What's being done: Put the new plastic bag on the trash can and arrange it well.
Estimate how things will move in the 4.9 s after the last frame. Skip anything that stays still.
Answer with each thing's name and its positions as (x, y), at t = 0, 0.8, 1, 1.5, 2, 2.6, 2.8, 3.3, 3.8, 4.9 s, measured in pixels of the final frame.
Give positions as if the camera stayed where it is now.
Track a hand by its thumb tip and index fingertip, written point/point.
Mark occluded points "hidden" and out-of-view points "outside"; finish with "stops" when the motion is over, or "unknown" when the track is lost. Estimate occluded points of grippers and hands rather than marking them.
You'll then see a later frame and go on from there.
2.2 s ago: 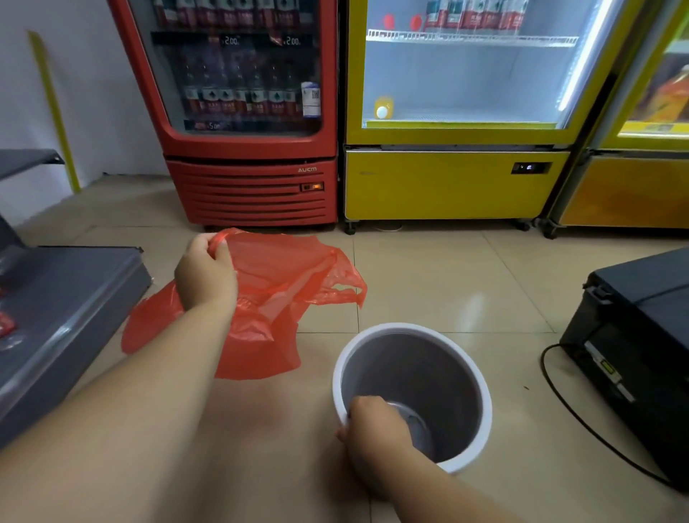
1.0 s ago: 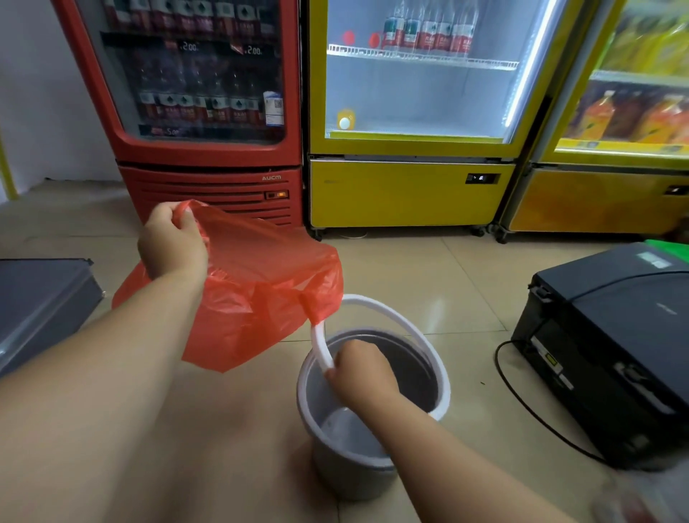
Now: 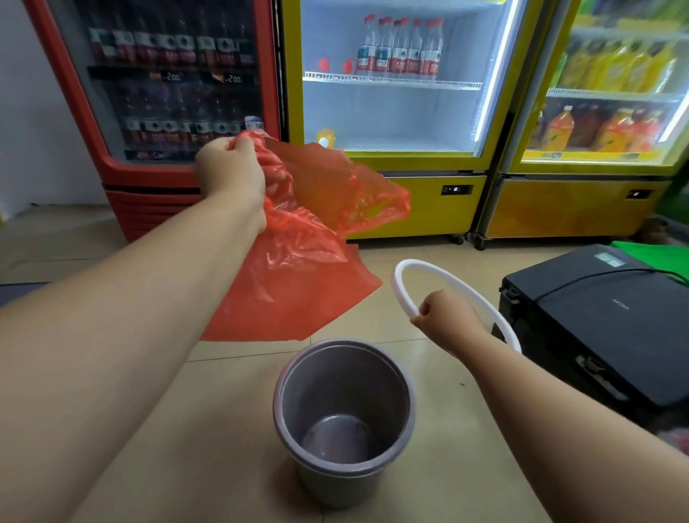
red plastic bag: (296, 243) (356, 319) (364, 346) (366, 373) (366, 366) (369, 354) (362, 333) (355, 285) (356, 325) (318, 395)
white plastic trash can rim ring: (456, 316) (501, 370) (505, 390) (489, 426) (484, 451) stops
left hand: (240, 137)/(263, 140) (325, 243)/(339, 244) (329, 274)/(341, 274) (330, 303)/(341, 308) (333, 295)/(341, 298) (331, 280)/(341, 286) (331, 258)/(342, 264) (352, 197)/(357, 208) (314, 214)/(330, 226) (283, 355)/(276, 352)
right hand: (415, 315)/(426, 322) (455, 374)/(464, 385) (464, 404)/(465, 409) (457, 453)/(456, 453) (455, 478)/(455, 481) (450, 377)/(445, 362) (431, 337)/(446, 291) (434, 263)/(494, 211) (453, 248)/(444, 247) (381, 351)/(369, 348)

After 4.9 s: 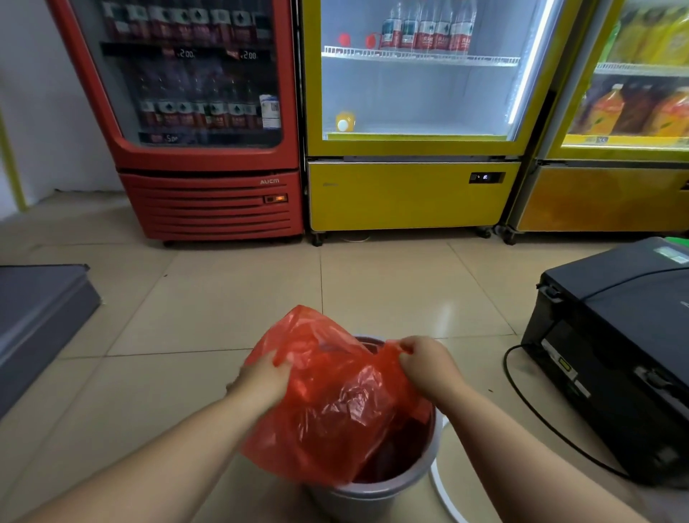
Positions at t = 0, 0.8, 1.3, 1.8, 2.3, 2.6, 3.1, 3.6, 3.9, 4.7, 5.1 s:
red plastic bag: (328, 399) (378, 409) (351, 398) (353, 402) (357, 399) (356, 409) (358, 406) (359, 403) (356, 404) (359, 413) (359, 423)
left hand: (289, 350)/(282, 347) (351, 377)/(356, 398) (278, 343)/(273, 352) (280, 336)/(276, 338) (304, 322)/(292, 336) (295, 357)/(308, 363) (291, 346)/(307, 334) (308, 342)/(316, 335) (328, 459)/(343, 399) (286, 475)/(297, 481) (289, 505)/(286, 512)
right hand: (402, 351)/(389, 347) (423, 355)/(408, 358) (412, 360)/(407, 352) (420, 360)/(409, 364) (420, 341)/(423, 351) (426, 374)/(427, 383) (425, 360)/(425, 365) (429, 336)/(421, 326) (386, 430)/(377, 395) (445, 470)/(427, 467) (434, 485)/(433, 491)

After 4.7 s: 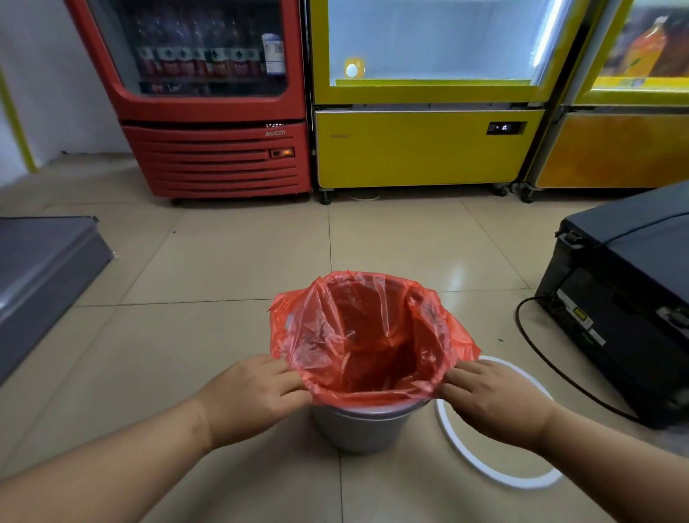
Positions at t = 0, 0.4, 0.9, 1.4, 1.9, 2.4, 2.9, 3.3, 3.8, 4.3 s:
left hand: (293, 393)/(304, 400) (296, 422)/(293, 427) (279, 313)/(295, 307) (294, 331)/(287, 299) (307, 337)/(284, 289) (311, 337)/(309, 337) (321, 300)/(319, 271) (327, 290)/(323, 272) (323, 284)/(322, 275) (339, 335)/(342, 335)
right hand: (453, 395)/(434, 392) (442, 410)/(441, 415) (449, 312)/(436, 302) (434, 331)/(426, 324) (428, 335)/(440, 324) (432, 332)/(420, 323) (401, 284)/(390, 263) (384, 278)/(384, 279) (387, 271)/(387, 278) (366, 347)/(364, 354)

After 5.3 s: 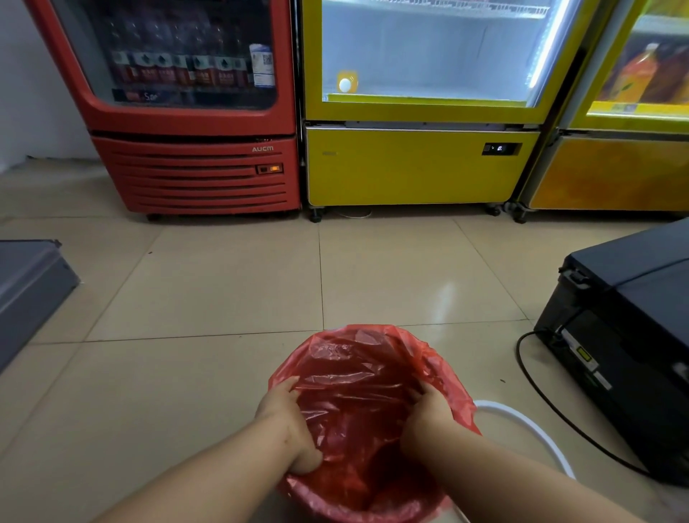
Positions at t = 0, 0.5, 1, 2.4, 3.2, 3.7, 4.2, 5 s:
white plastic trash can rim ring: (511, 464) (511, 464) (511, 464) (511, 464) (509, 480) (503, 480) (510, 430) (396, 318)
left hand: (311, 446)/(306, 405) (332, 458)/(310, 449) (302, 386)/(282, 341) (329, 374)/(308, 328) (485, 391)/(453, 336) (478, 377)/(451, 325) (457, 366)/(428, 321) (302, 315)/(290, 301)
right hand: (417, 405)/(418, 403) (399, 479)/(385, 457) (422, 381)/(420, 343) (504, 381)/(517, 358) (573, 481)/(572, 458) (568, 510)/(574, 514) (580, 450)/(570, 434) (506, 332)/(483, 301)

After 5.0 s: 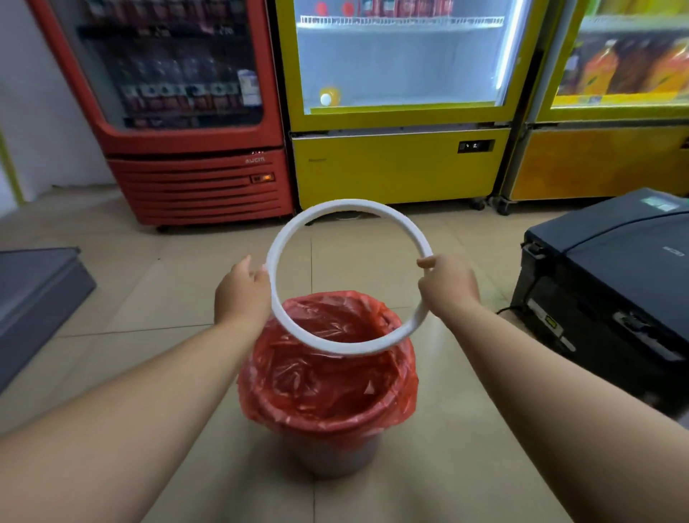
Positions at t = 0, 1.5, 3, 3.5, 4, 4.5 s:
white plastic trash can rim ring: (349, 276) (327, 363) (333, 374) (334, 379) (332, 380) (331, 369)
left hand: (259, 266)/(254, 260) (269, 338)/(262, 315) (272, 307)/(281, 307) (271, 314)/(277, 326) (272, 315)/(270, 331) (262, 362)/(261, 372)
right hand: (433, 276)/(418, 256) (375, 328)/(380, 318) (372, 312)/(367, 311) (374, 311)/(379, 328) (381, 316)/(383, 333) (381, 352)/(398, 366)

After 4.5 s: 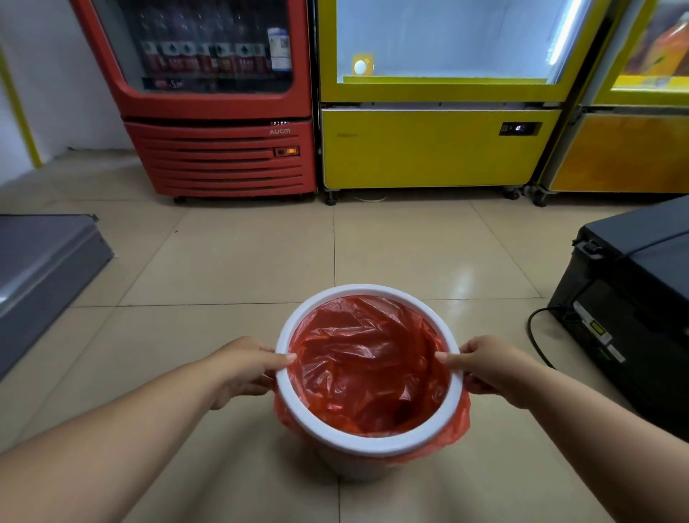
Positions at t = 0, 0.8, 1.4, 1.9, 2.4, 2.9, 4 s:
left hand: (298, 359)/(295, 368) (301, 375)/(283, 406) (311, 410)/(301, 420) (313, 419)/(309, 420) (282, 322)/(275, 353) (287, 335)/(286, 344) (327, 285)/(321, 295)
right hand: (430, 357)/(447, 373) (425, 378)/(466, 403) (420, 395)/(427, 417) (412, 403)/(416, 416) (449, 322)/(455, 343) (434, 338)/(442, 351) (387, 290)/(395, 301)

